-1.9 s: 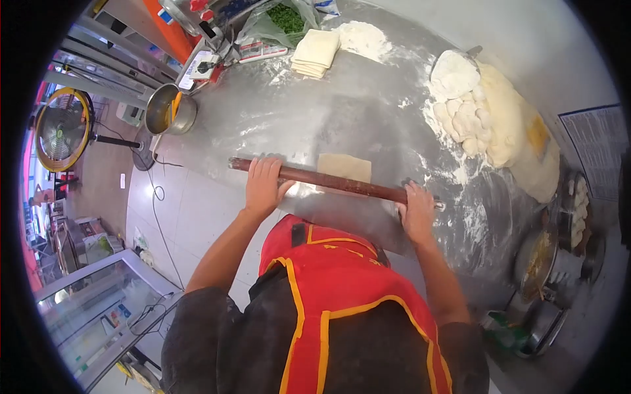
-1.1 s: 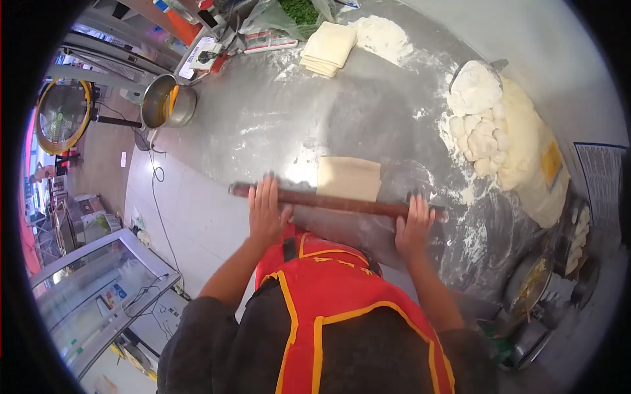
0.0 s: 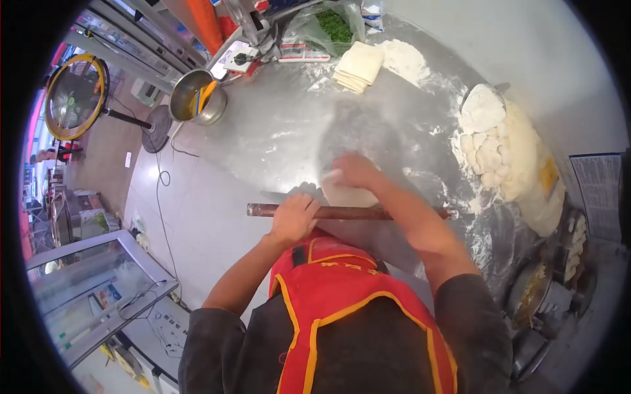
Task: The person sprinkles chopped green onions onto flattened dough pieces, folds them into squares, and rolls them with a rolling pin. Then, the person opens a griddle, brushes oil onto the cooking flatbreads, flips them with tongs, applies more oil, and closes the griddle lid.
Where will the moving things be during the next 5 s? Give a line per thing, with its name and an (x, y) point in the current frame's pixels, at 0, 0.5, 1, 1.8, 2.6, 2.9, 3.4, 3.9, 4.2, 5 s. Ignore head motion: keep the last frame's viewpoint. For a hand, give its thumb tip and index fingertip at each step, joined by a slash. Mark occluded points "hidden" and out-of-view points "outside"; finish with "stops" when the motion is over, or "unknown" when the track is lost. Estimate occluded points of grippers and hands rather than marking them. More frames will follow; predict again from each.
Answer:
wooden rolling pin: (350, 213) (371, 192) (388, 160) (366, 212) (364, 208) (364, 195) (340, 171) (340, 171) (340, 171) hidden
flat rectangular raw dough piece: (349, 193) (382, 192) (382, 192) (382, 192) (382, 192) (382, 192) (382, 192) (382, 192) (382, 192) hidden
steel oil pot: (197, 98) (197, 98) (197, 98) (197, 98) (197, 98) (197, 98) (198, 98) (197, 100) (148, 183) (123, 270)
orange brush with blue band: (204, 96) (204, 96) (204, 96) (204, 96) (204, 96) (204, 96) (202, 98) (200, 101) (147, 188) (121, 267)
left hand: (314, 221)/(316, 207) (336, 182)/(341, 165) (377, 116)/(370, 91) (334, 184)/(335, 156) (336, 173)/(338, 150) (345, 157)/(343, 132) (171, 128)/(171, 133) (180, 131)/(184, 136) (131, 219)/(136, 220) (123, 285)/(126, 285)
right hand: (338, 178)/(339, 165) (428, 225)/(436, 212) (450, 161)/(464, 151) (419, 227)/(434, 213) (416, 227)/(432, 212) (421, 215)/(436, 200) (429, 208)/(451, 199) (368, 214)/(387, 193) (305, 215)/(307, 190) (135, 202)/(131, 195)

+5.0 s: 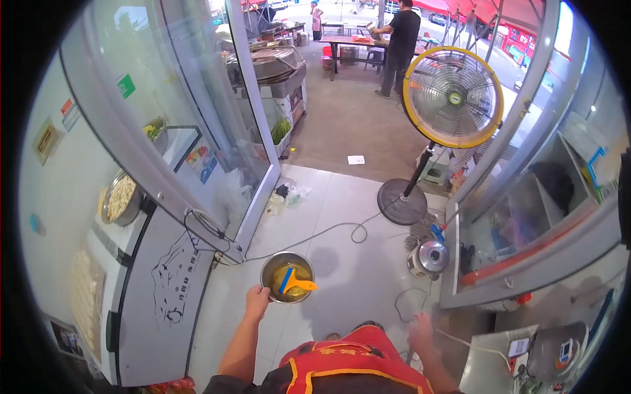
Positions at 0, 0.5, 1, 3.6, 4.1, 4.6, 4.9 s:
steel oil pot: (287, 279) (282, 166) (292, 103) (265, 56) (269, 60) (263, 62) (260, 67)
orange brush with blue band: (294, 283) (288, 165) (296, 102) (266, 55) (267, 55) (264, 54) (255, 59)
large round griddle lid: (270, 61) (270, 61) (270, 61) (246, 37) stops
left hand: (268, 290)/(269, 294) (268, 174)/(270, 177) (282, 104)/(283, 107) (264, 52)/(264, 55) (264, 58)/(265, 61) (260, 60)/(261, 62) (260, 63)/(260, 65)
right hand: (411, 327)/(416, 316) (381, 166)/(381, 159) (348, 104)/(349, 102) (260, 31)/(254, 28) (269, 53)/(266, 53) (263, 50)/(262, 52) (256, 56)/(256, 58)

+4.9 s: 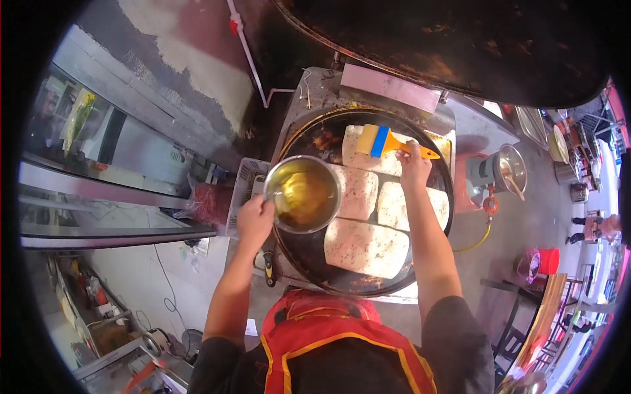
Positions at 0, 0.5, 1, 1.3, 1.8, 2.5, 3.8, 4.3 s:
steel oil pot: (302, 194) (257, 211) (258, 212) (261, 215) (252, 221) (262, 221) (247, 228) (231, 234)
orange brush with blue band: (390, 144) (364, 190) (447, 229) (412, 260) (341, 260) (463, 231) (365, 199) (332, 169)
left hand: (268, 202)/(264, 206) (228, 224)/(224, 232) (228, 224)/(232, 226) (230, 225)/(235, 227) (221, 228)/(224, 234) (233, 230)/(231, 238) (220, 240)/(217, 247) (206, 247)/(209, 249)
right hand: (412, 144)/(407, 144) (384, 187)/(383, 188) (457, 229)/(453, 230) (424, 258)/(422, 258) (350, 264)/(353, 260) (469, 225)/(468, 224) (366, 201)/(365, 194) (338, 168)/(341, 169)

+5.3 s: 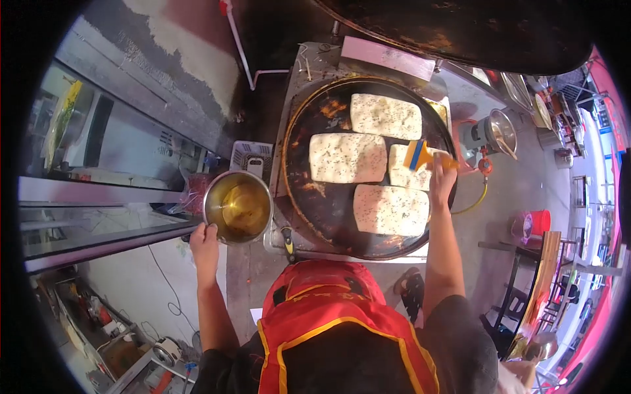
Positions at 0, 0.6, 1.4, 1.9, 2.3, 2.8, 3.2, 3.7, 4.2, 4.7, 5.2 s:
steel oil pot: (238, 207) (254, 205) (256, 201) (255, 201) (304, 187) (360, 176) (389, 202) (425, 213) (348, 217) (304, 228) (298, 238)
orange brush with blue band: (425, 157) (383, 96) (400, 126) (336, 128) (353, 187) (369, 171) (387, 184) (423, 193) (362, 203) (326, 218) (321, 230)
metal tongs: hidden hidden hidden hidden (520, 87) (520, 87) (523, 88) (536, 98) (486, 191) (470, 260) (423, 276)
left hand: (212, 226)/(214, 232) (231, 224)/(235, 226) (230, 219)/(233, 222) (227, 219)/(226, 229) (272, 198)/(263, 205) (340, 190)/(336, 191) (388, 231)/(384, 232) (430, 247)/(431, 249) (333, 249)/(335, 248) (279, 253)/(282, 252) (271, 259)/(274, 263)
right hand: (433, 153)/(431, 153) (392, 92)/(392, 91) (410, 123)/(408, 123) (341, 137)/(339, 125) (366, 179)/(363, 176) (511, 137)/(510, 133) (527, 103)/(531, 102) (533, 109)/(532, 115) (493, 220)/(487, 215) (470, 279)/(463, 282) (424, 293)/(416, 295)

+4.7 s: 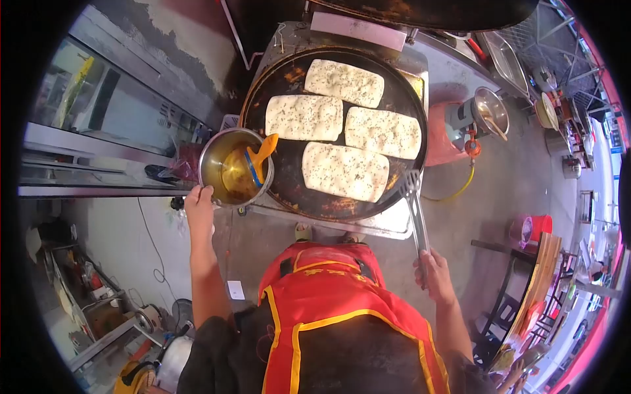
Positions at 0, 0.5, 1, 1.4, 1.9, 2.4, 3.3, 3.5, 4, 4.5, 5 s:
steel oil pot: (236, 167) (230, 177) (227, 180) (209, 188) (204, 189) (204, 191) (190, 205) (194, 204) (196, 198) (204, 189) (210, 171)
orange brush with blue band: (258, 161) (252, 172) (249, 175) (228, 181) (222, 179) (221, 179) (204, 194) (207, 192) (210, 187) (219, 176) (228, 161)
metal tongs: (417, 223) (359, 237) (368, 231) (349, 251) (391, 178) (383, 184) (324, 144) (297, 151) (397, 144) (378, 113) (375, 84)
rectangular seasoned flatbread: (345, 171) (346, 170) (377, 159) (327, 178) stops
rectangular seasoned flatbread: (305, 117) (305, 117) (305, 117) (305, 117) (305, 117) (305, 117) (327, 96) (314, 102) (308, 118) stops
rectangular seasoned flatbread: (344, 83) (344, 83) (344, 83) (344, 83) (344, 83) (344, 83) (344, 83) (344, 83) (344, 83) (342, 78) (367, 52)
left hand: (210, 187)/(214, 187) (204, 194)/(206, 197) (202, 197)/(206, 198) (190, 208)/(193, 209) (185, 211)/(188, 210) (186, 211)/(190, 210) (175, 227)/(179, 228) (178, 224)/(182, 226) (181, 219)/(184, 221) (187, 213)/(190, 213) (189, 193)/(194, 194)
right hand: (423, 252)/(416, 256) (365, 261)/(358, 263) (368, 277)/(382, 253) (380, 275)/(380, 246) (385, 198)/(385, 197) (417, 225)/(414, 197) (320, 194)/(329, 174) (311, 192)/(318, 160) (407, 150)/(404, 155) (388, 135)/(384, 139) (380, 119)/(391, 95)

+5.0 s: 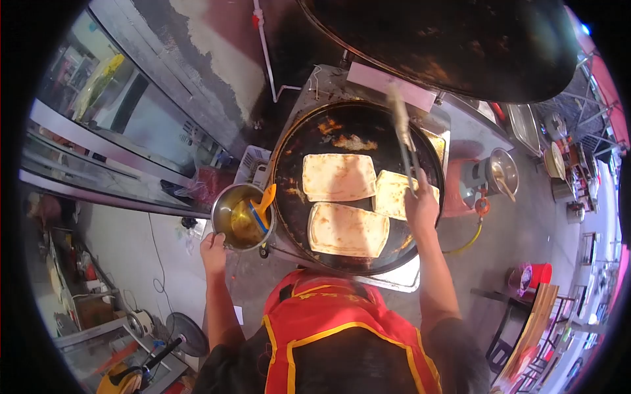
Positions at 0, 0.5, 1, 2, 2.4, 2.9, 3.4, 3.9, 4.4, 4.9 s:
steel oil pot: (243, 217) (229, 211) (229, 206) (276, 203) (324, 225) (354, 206) (368, 206) (336, 223) (331, 210) (292, 220)
orange brush with blue band: (261, 210) (246, 204) (245, 201) (289, 189) (327, 206) (366, 189) (382, 211) (355, 229) (423, 200) (396, 135)
metal tongs: (408, 158) (369, 226) (380, 189) (505, 151) (518, 117) (529, 129) hidden hidden hidden hidden
rectangular seasoned flatbread: (399, 113) (371, 133) stops
left hand: (220, 235)/(224, 236) (208, 225)/(213, 226) (207, 220)/(210, 220) (252, 224)/(251, 220) (304, 247)/(304, 248) (335, 220)/(336, 219) (340, 205)/(335, 209) (305, 217)/(298, 222) (301, 217)/(300, 222) (267, 238)/(269, 245)
right hand: (408, 191)/(421, 170) (389, 258)/(392, 238) (385, 226)/(394, 207) (496, 178)/(506, 171) (510, 127)/(518, 130) (516, 144)/(525, 142) (380, 211)/(384, 193) (373, 224)/(372, 221) (439, 203)/(435, 202) (413, 136)/(410, 137)

